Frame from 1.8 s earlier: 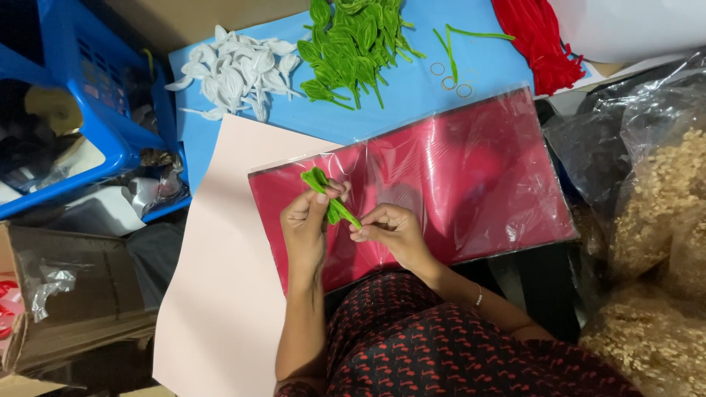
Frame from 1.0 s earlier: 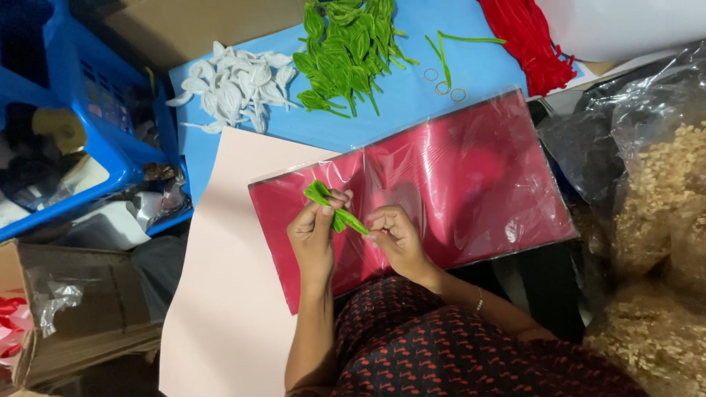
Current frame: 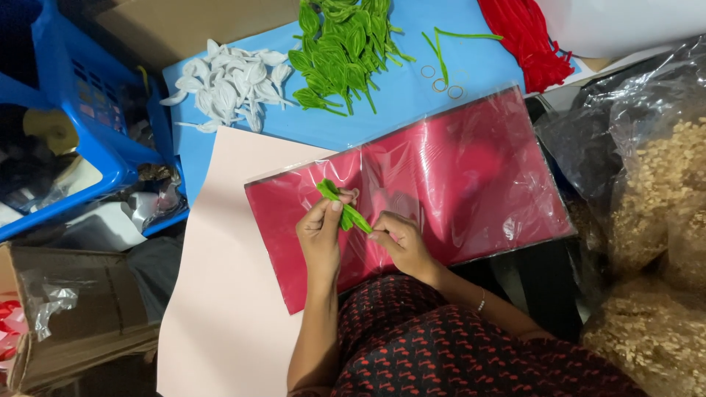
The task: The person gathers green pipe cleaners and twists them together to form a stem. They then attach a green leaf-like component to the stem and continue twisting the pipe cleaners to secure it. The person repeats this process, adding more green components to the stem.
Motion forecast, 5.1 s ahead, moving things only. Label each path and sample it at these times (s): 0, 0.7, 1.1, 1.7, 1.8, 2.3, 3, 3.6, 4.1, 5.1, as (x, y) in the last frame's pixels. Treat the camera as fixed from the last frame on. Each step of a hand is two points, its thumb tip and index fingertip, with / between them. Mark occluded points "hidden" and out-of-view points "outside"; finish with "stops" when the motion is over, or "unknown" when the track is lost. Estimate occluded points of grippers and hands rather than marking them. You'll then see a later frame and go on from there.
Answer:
green pipe cleaner bunch: (344, 207) (363, 206) (358, 204) (349, 205) (353, 206) (373, 210) (376, 229) (397, 213) (386, 194) (391, 188)
left hand: (340, 199)/(352, 197) (359, 202)/(366, 194) (353, 207)/(361, 201) (356, 214)/(362, 210) (362, 218)/(368, 212) (381, 229)/(393, 223) (393, 249)/(399, 254) (392, 244)/(406, 242) (387, 232)/(400, 224) (376, 210)/(380, 196)
right hand: (366, 231)/(375, 242) (385, 217)/(386, 213) (376, 224)/(379, 216) (426, 202)/(427, 201) (426, 203)/(428, 203) (423, 201)/(423, 202) (376, 235)/(369, 225) (411, 165)/(399, 180) (396, 185)/(380, 187) (374, 200)/(379, 203)

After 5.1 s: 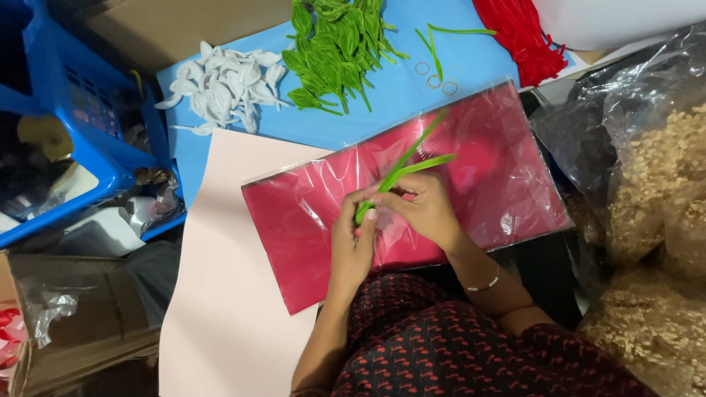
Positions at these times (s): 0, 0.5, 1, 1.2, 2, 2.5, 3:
green pipe cleaner bunch: (386, 184) (408, 192) (410, 199) (409, 198) (394, 174) (399, 176) (390, 176)
left hand: (372, 206)/(376, 193) (382, 206)/(390, 201) (388, 209)/(398, 201) (388, 204)/(399, 199) (383, 199)/(397, 205) (377, 202)/(386, 202) (371, 209)/(381, 222)
right hand: (370, 196)/(375, 199) (385, 198)/(391, 198) (388, 202)/(394, 206) (388, 202)/(396, 206) (380, 189)/(383, 183) (380, 190)/(376, 186) (374, 196)/(371, 192)

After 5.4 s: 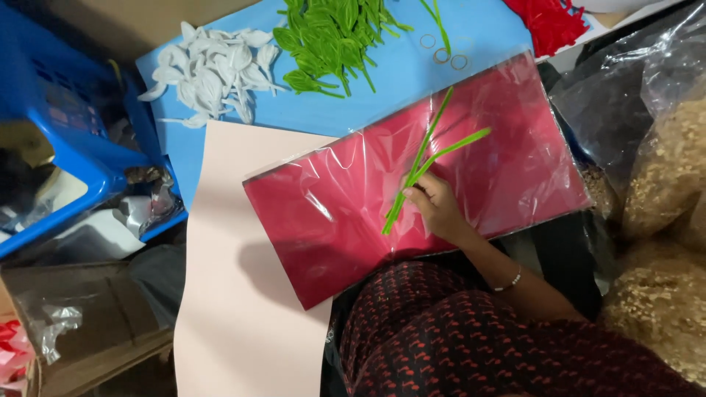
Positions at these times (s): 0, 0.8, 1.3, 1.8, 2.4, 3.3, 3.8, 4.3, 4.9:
green pipe cleaner bunch: (408, 184) (399, 184) (422, 190) (397, 192) (371, 186) (371, 209) (384, 202) (368, 203) (376, 234)
left hand: outside/(273, 349) (397, 206)/(389, 197) (416, 205)/(409, 201) (390, 206)/(388, 200) (366, 199)/(368, 194) (377, 213)/(364, 202) (389, 221)/(382, 227) (369, 214)/(354, 202) (379, 228)/(374, 207)
right hand: (408, 189)/(403, 190) (398, 184)/(392, 176) (423, 180)/(419, 183) (417, 155)/(416, 166) (390, 199)/(372, 199) (382, 209)/(380, 205) (390, 207)/(391, 207) (385, 207)/(372, 186) (390, 233)/(386, 222)

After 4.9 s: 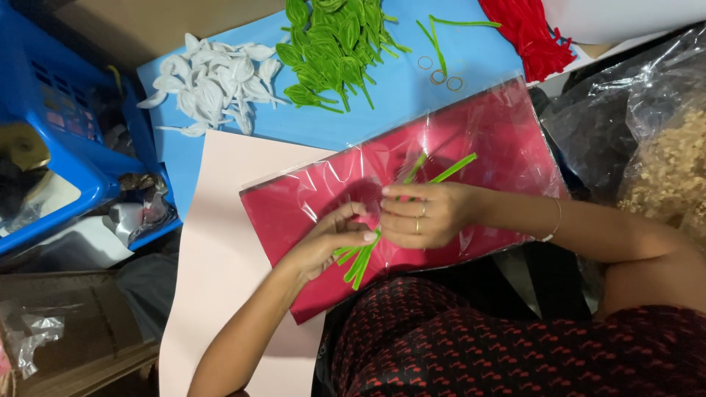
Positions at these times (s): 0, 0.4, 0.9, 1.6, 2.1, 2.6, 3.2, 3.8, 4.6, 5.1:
green pipe cleaner bunch: (371, 240) (363, 218) (360, 186) (372, 179) (361, 198) (370, 188) (363, 193) (374, 200) (375, 203) (381, 211)
left hand: (373, 235)/(369, 215) (373, 226)/(357, 195) (350, 184)/(340, 154) (372, 207)/(366, 205) (354, 209)/(343, 204) (363, 210)/(358, 201) (360, 196)/(373, 196) (378, 213)/(374, 204) (389, 211)/(380, 200) (393, 220)/(378, 206)
right hand: (385, 239)/(382, 229) (381, 213)/(373, 207) (369, 190)/(366, 192) (379, 179)/(374, 186) (365, 214)/(373, 219) (373, 204)/(380, 210) (368, 212)/(375, 215) (391, 196)/(389, 186) (395, 194)/(391, 186) (389, 202)/(385, 188)

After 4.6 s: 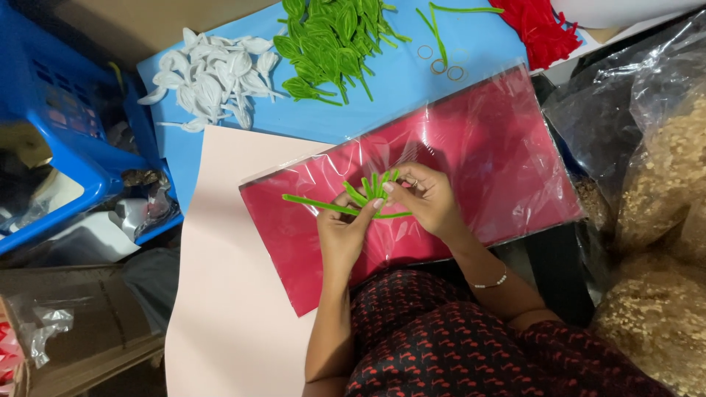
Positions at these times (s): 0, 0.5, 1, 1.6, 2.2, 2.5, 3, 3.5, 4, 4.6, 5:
green pipe cleaner bunch: (368, 195) (374, 203) (379, 199) (384, 193) (383, 195) (381, 190) (386, 196) (371, 185) (373, 202) stops
left hand: (383, 203)/(373, 192) (386, 212)/(372, 198) (372, 199)/(370, 196) (375, 202)/(374, 195) (378, 204)/(373, 199) (383, 208)/(379, 194) (383, 214)/(382, 205) (375, 203)/(366, 184) (372, 209)/(376, 220) (387, 197)/(398, 195) (388, 188)/(397, 185)
right hand: (388, 185)/(384, 178) (382, 194)/(378, 180) (390, 187)/(386, 178) (387, 188)/(384, 187) (381, 184)/(380, 175) (388, 178)/(384, 166) (397, 182)/(386, 175) (392, 180)/(390, 160) (386, 188)/(377, 180) (377, 186)/(368, 177) (373, 200)/(361, 180)

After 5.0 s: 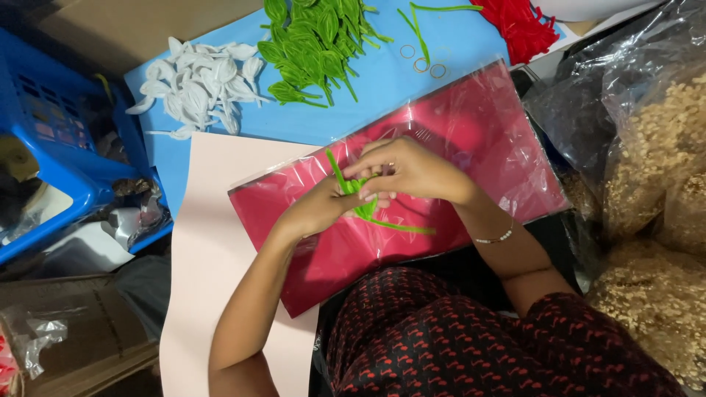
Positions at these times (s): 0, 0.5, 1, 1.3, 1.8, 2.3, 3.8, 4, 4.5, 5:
green pipe cleaner bunch: (360, 196) (363, 207) (369, 210) (368, 211) (361, 218) (334, 172) (332, 164) (335, 166) (335, 171) (335, 163)
left hand: (375, 187)/(385, 184) (380, 203)/(385, 206) (378, 213)/(382, 219) (375, 220)/(379, 230) (375, 224)/(375, 232) (344, 177)/(345, 173) (347, 154)/(331, 127) (354, 157)/(334, 128) (334, 157)/(316, 142) (348, 151)/(323, 125)
right hand: (361, 200)/(348, 180) (353, 194)/(347, 182) (354, 194)/(354, 188) (358, 188)/(354, 185) (375, 212)/(358, 193) (385, 156)/(373, 152) (360, 171)/(351, 163) (361, 174)/(353, 165) (361, 180)/(370, 165) (370, 179)/(373, 167)

